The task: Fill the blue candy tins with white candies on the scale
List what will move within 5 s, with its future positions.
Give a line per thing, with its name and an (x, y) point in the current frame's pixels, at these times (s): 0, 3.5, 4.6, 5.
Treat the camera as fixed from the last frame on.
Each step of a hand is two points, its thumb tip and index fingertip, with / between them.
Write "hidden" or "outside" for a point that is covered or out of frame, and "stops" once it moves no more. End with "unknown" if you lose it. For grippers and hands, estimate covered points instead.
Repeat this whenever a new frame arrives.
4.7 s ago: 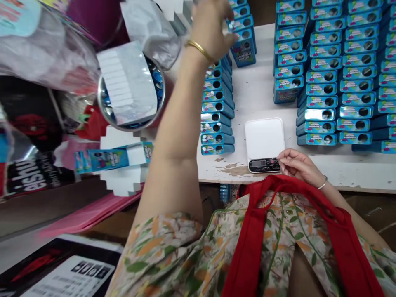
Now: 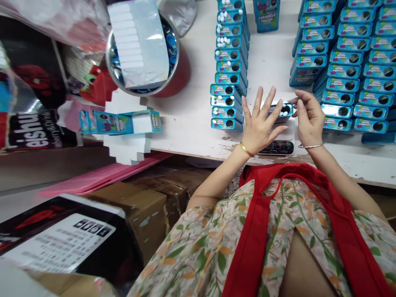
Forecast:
left hand: (289, 128)/(285, 101) (246, 134)/(248, 133) (260, 138)/(262, 138) (254, 137)/(257, 138)

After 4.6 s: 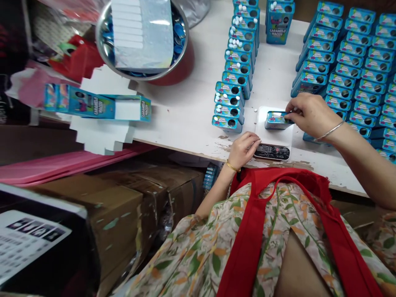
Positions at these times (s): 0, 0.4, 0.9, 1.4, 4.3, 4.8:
left hand: (260, 142)/(261, 142) (254, 140)/(256, 141) (256, 141)/(258, 142) (257, 136)/(259, 135) (264, 119)/(274, 115) (256, 123)/(255, 122)
right hand: (287, 113)/(284, 114) (296, 114)/(294, 116) (285, 114)/(284, 120) (279, 109)/(277, 111) unknown

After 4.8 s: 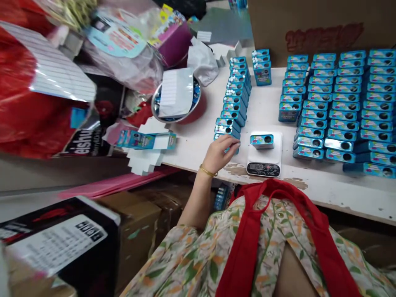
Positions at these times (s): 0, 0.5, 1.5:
left hand: (240, 146)/(241, 145) (245, 162)/(246, 161) (246, 164)/(248, 164)

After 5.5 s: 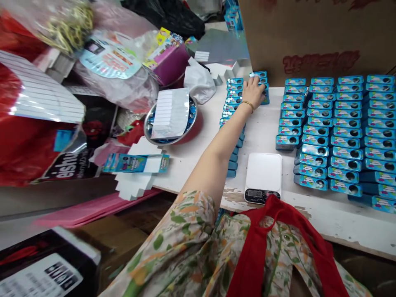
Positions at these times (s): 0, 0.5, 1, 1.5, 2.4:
blue candy tin: (261, 93) (260, 143) (263, 172) stops
handful of white candies: hidden hidden (362, 211) (291, 191) (277, 165)
left hand: (266, 91)/(269, 86) (262, 147)/(257, 145) (268, 177)/(271, 162) (239, 197)/(240, 194) (253, 195)/(251, 170)

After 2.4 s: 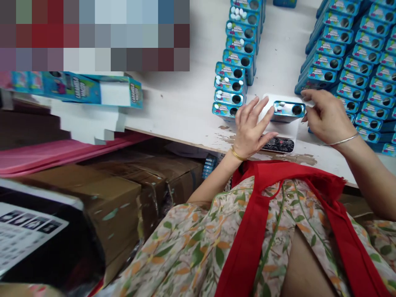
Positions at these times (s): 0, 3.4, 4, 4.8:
handful of white candies: (309, 103) (370, 103) (311, 100) (313, 102)
left hand: (277, 136)/(273, 109) (250, 133)/(252, 130) (250, 135)/(252, 128) (256, 131)/(257, 124)
right hand: (304, 107)/(294, 94) (345, 109)/(345, 106) (302, 107)/(297, 108) (302, 105)/(298, 105)

